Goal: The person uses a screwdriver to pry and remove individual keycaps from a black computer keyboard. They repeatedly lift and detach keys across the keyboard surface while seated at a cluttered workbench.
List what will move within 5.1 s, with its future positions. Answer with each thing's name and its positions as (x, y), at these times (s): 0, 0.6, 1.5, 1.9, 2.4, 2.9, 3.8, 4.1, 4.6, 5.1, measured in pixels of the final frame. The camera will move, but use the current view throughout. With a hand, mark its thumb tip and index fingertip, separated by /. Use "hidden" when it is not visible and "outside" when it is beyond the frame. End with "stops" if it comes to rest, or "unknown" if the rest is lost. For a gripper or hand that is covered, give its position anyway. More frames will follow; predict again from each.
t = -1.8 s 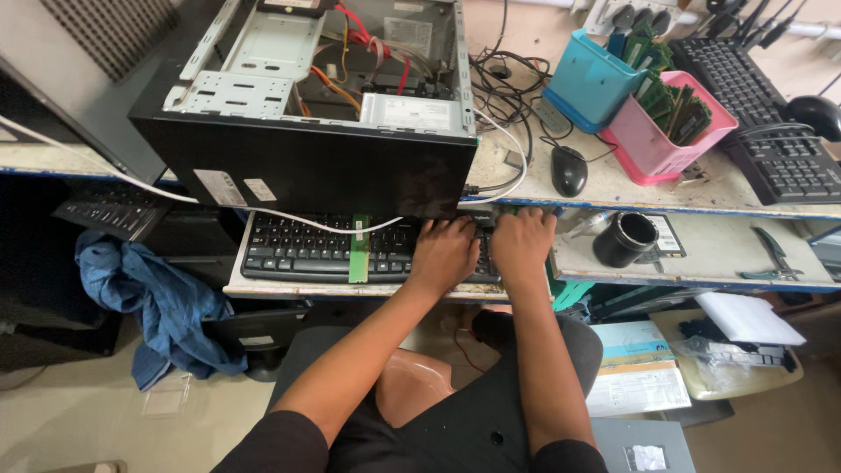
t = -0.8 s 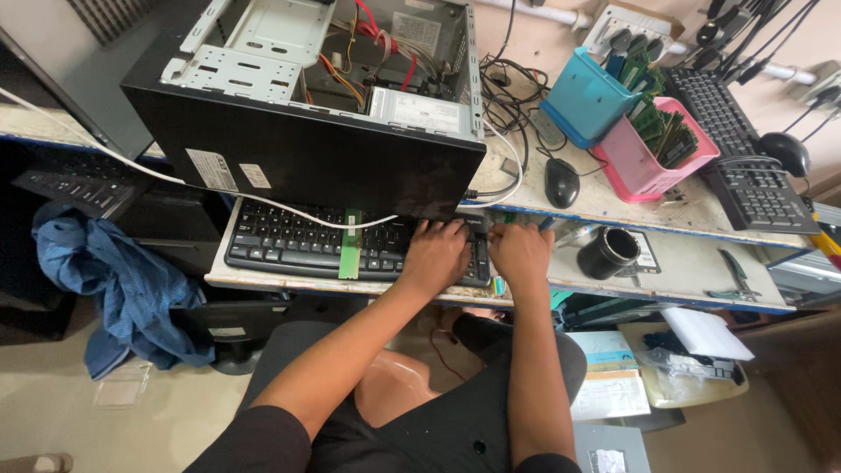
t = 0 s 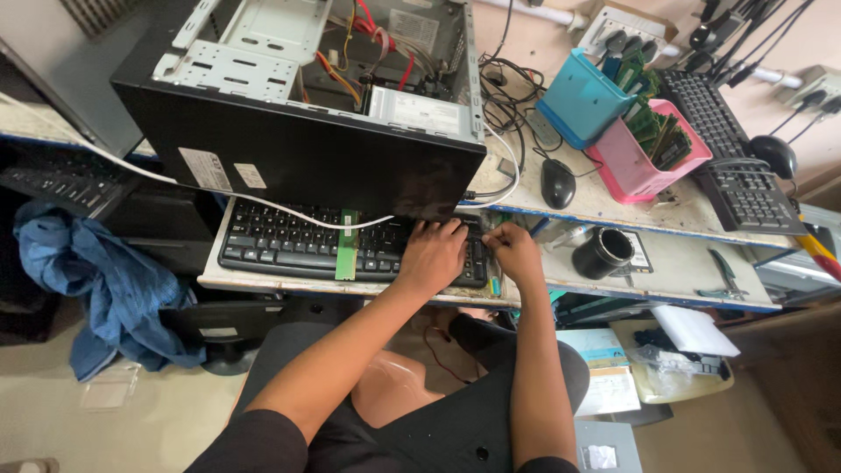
thin black screwdriver: (491, 240) (489, 237) (503, 238) (479, 222) (452, 238) (455, 236) (486, 234) stops
left hand: (463, 246)/(461, 232) (466, 244)/(465, 230) (454, 238)/(460, 224) (449, 242)/(458, 209) (428, 253)/(442, 224) (433, 253)/(433, 224) (453, 242)/(451, 233) (456, 241)/(455, 226) stops
right hand: (485, 238)/(491, 236) (476, 236)/(486, 237) (487, 231)/(498, 234) (471, 222)/(483, 216) (456, 245)/(450, 225) (452, 242)/(459, 226) (471, 232)/(479, 234) (470, 232)/(480, 234) (467, 228)/(475, 230) (464, 228)/(472, 230)

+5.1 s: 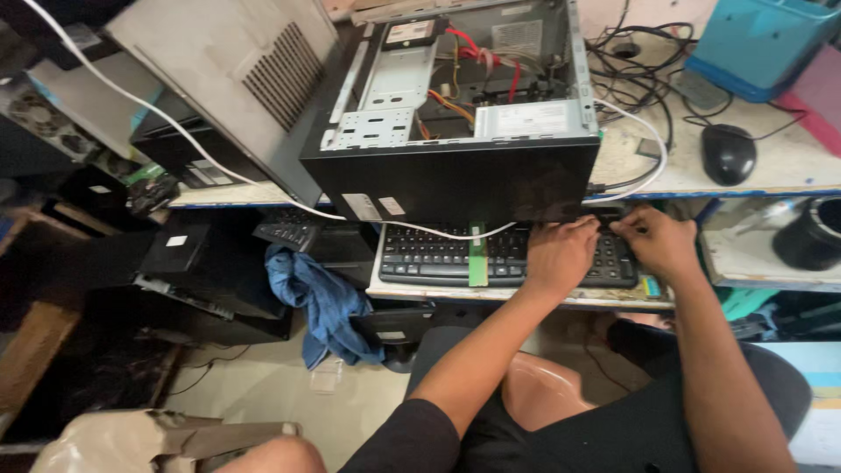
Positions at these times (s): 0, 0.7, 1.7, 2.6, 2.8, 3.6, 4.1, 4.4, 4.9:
thin black screwdriver: (633, 229) (621, 225) (618, 227) (623, 227) (621, 224) (614, 225) (610, 226) (613, 225) (617, 224)
left hand: (599, 234)/(599, 222) (601, 226)/(600, 215) (594, 234)/(590, 224) (566, 238)/(558, 225) (568, 242)/(562, 216) (593, 255)/(573, 230) (588, 252)/(571, 226) stops

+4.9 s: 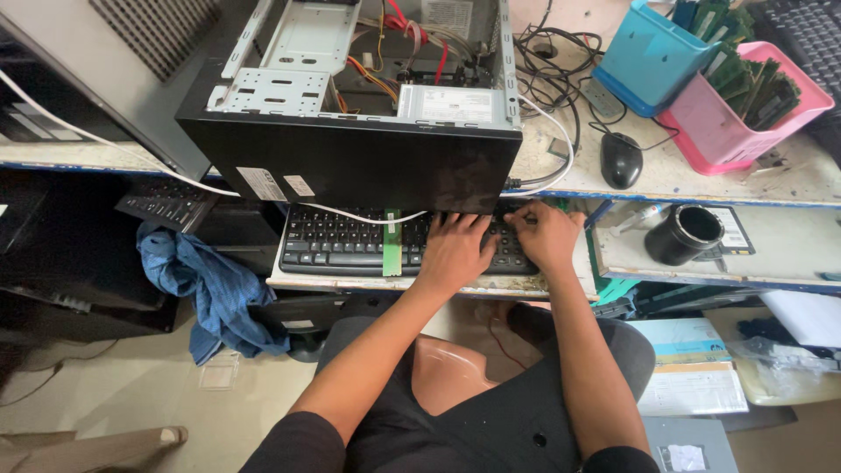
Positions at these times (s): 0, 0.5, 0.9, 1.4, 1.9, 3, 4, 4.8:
thin black screwdriver: (526, 218) (522, 218) (523, 218) (521, 217) hidden hidden (563, 215) (601, 217)
left hand: (496, 241)/(487, 215) (497, 229)/(489, 215) (497, 226)/(490, 214) (495, 224)/(491, 212) (495, 223)/(485, 219) (497, 225)/(490, 220) (461, 228)/(460, 224) (476, 234)/(449, 205)
right hand: (508, 216)/(519, 219) (509, 214)/(518, 219) (509, 213)/(518, 218) (508, 212)/(517, 215) (508, 211)/(513, 214) (510, 218)/(513, 213) (556, 207)/(556, 209) (588, 222)/(599, 217)

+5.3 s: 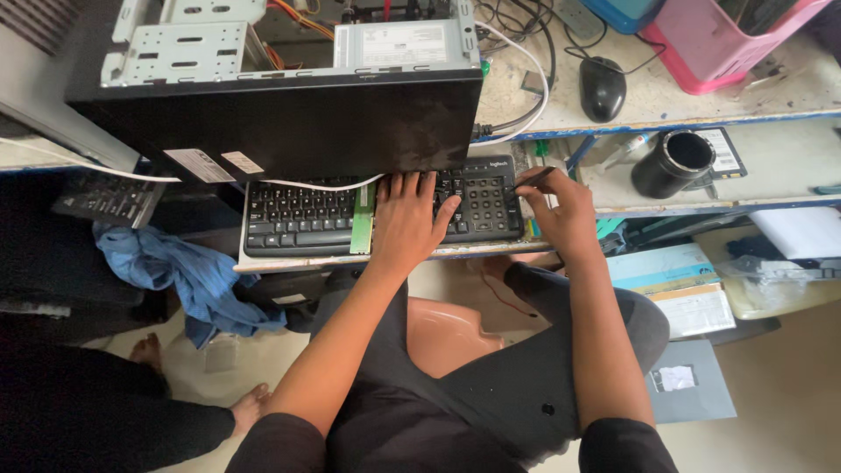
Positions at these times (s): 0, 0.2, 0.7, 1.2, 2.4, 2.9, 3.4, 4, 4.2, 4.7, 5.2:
thin black screwdriver: (534, 179) (551, 170) (556, 170) (534, 190) hidden hidden hidden (499, 177) (514, 179) (509, 184) (504, 183)
left hand: (456, 199)/(429, 170) (457, 199)/(432, 173) (459, 199)/(432, 170) (459, 198)/(434, 171) (465, 197)/(437, 168) (470, 197)/(449, 143) (457, 207)/(443, 177) (454, 197)/(433, 170) stops
right hand: (523, 192)/(529, 181) (532, 174)/(536, 169) (532, 182)/(539, 178) (519, 204)/(523, 196) (575, 163)/(590, 170) unknown

